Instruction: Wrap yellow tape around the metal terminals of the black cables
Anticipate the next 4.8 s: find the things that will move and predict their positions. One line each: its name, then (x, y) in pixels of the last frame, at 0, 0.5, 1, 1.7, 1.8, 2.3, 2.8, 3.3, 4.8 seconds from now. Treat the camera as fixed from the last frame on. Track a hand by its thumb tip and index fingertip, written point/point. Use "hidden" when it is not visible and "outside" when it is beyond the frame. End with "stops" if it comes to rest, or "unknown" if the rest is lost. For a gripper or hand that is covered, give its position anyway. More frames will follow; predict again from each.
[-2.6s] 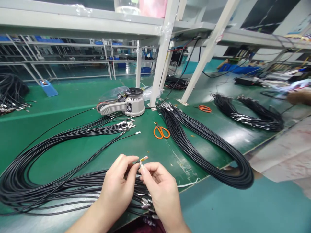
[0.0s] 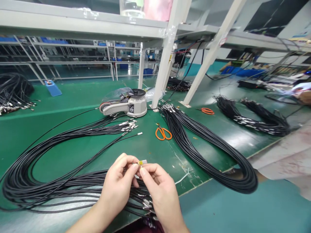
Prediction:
black cable with metal terminal: (141, 163) (142, 160) (140, 159) (136, 153) (135, 153) (137, 154) (140, 156) (138, 154) (141, 159)
thin white strip: (179, 181) (176, 176) (176, 177) (178, 174) (178, 174) (179, 176) (179, 176) (176, 174) (182, 184)
left hand: (140, 162)/(141, 168) (140, 160)/(138, 166) (138, 159)/(136, 168) (136, 156)/(135, 160) (135, 156)/(134, 163) (136, 157)/(134, 161) (138, 161)/(137, 161) (138, 158)/(138, 157) (138, 162)/(141, 163)
right hand: (140, 167)/(140, 173) (141, 165)/(141, 171) (141, 165)/(140, 169) (144, 162)/(142, 165) (144, 161)/(142, 163) (142, 162)/(141, 165) (144, 161)/(143, 167) (144, 159)/(142, 164) (140, 164)/(139, 168)

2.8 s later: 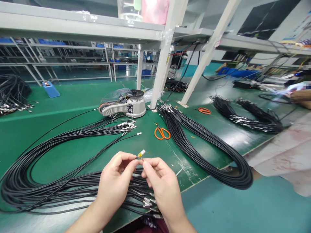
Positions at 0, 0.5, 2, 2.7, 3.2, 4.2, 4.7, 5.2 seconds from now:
black cable with metal terminal: (140, 155) (138, 153) (141, 158) (140, 158) (141, 159) (144, 161) (147, 155) (148, 156)
thin white strip: (178, 172) (177, 172) (180, 180) (180, 178) (181, 175) (198, 190) (209, 121) (212, 125)
left hand: (138, 160)/(137, 160) (138, 157)/(138, 156) (138, 161)/(141, 161) (140, 159)/(137, 166) (141, 159)/(138, 170) (146, 162)/(147, 165) (143, 157)/(148, 158) (146, 159)/(149, 158)
right hand: (144, 160)/(143, 166) (144, 158)/(142, 163) (140, 163)/(139, 167) (142, 162)/(141, 167) (142, 161)/(142, 167) (183, 152)/(175, 152) (193, 117)/(191, 119) (150, 151)/(150, 155)

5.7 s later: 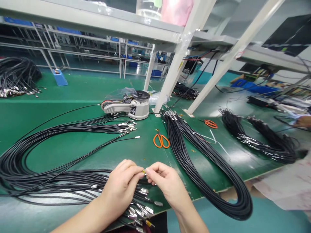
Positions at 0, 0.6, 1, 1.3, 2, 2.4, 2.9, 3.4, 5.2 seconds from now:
black cable with metal terminal: (144, 172) (144, 174) (145, 174) (147, 175) (147, 178) (148, 177) (148, 178) hidden hidden
left hand: (141, 172)/(145, 175) (106, 164)/(112, 160) (102, 183)/(103, 190) (127, 177)/(126, 184) (146, 177)/(147, 182) (148, 177)/(147, 183) (146, 178)/(145, 187) (129, 140)/(131, 141) unknown
right hand: (145, 168)/(148, 176) (149, 169)/(150, 178) (148, 170)/(150, 177) (151, 171)/(153, 180) (149, 175)/(151, 185) (153, 176)/(153, 180) (150, 177)/(151, 183) (164, 172)/(162, 178) (159, 96)/(156, 98)

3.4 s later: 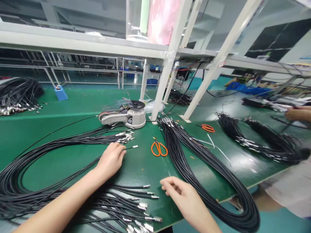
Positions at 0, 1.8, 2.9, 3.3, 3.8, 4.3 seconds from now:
black cable with metal terminal: (122, 149) hidden (136, 162) stops
piece of yellow tape: hidden (152, 104) (137, 168) (138, 167) (137, 168) (137, 162)
right hand: (162, 182)/(160, 189) (152, 106)/(150, 108) (139, 179)/(136, 167) (139, 178)/(137, 167) (139, 178)/(137, 167) (146, 174)/(144, 166)

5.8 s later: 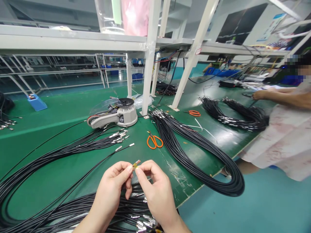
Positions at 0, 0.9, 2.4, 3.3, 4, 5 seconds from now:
black cable with metal terminal: (136, 164) (137, 191) (150, 181) (150, 190) (146, 183) (149, 188)
piece of yellow tape: (135, 166) (138, 191) (150, 181) hidden (149, 182) hidden
left hand: (134, 163)/(133, 174) (138, 188)/(136, 195) (144, 184)/(149, 175) (150, 187)/(150, 196) (142, 183)/(144, 187) (148, 187)/(146, 192)
right hand: (138, 168)/(138, 175) (138, 187)/(136, 186) (153, 179)/(156, 184) (152, 189)/(154, 194) (151, 180)/(156, 187) (150, 185)/(155, 193)

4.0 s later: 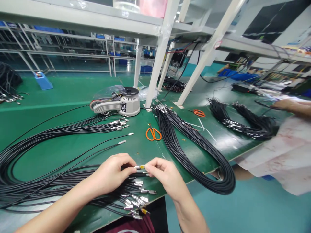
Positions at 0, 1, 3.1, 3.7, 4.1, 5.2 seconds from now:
black cable with metal terminal: (122, 142) (122, 142) (115, 142) (118, 145) stops
piece of yellow tape: hidden hidden (143, 93) (119, 152) stops
left hand: (136, 167)/(137, 171) (141, 172)/(139, 176) (114, 147)/(117, 143) (114, 151)/(117, 148) (111, 154)/(119, 151) (111, 152)/(118, 146)
right hand: (145, 165)/(148, 172) (144, 170)/(147, 178) (143, 94)/(142, 96) (120, 169)/(122, 154) (116, 171)/(122, 154) (116, 170)/(121, 154)

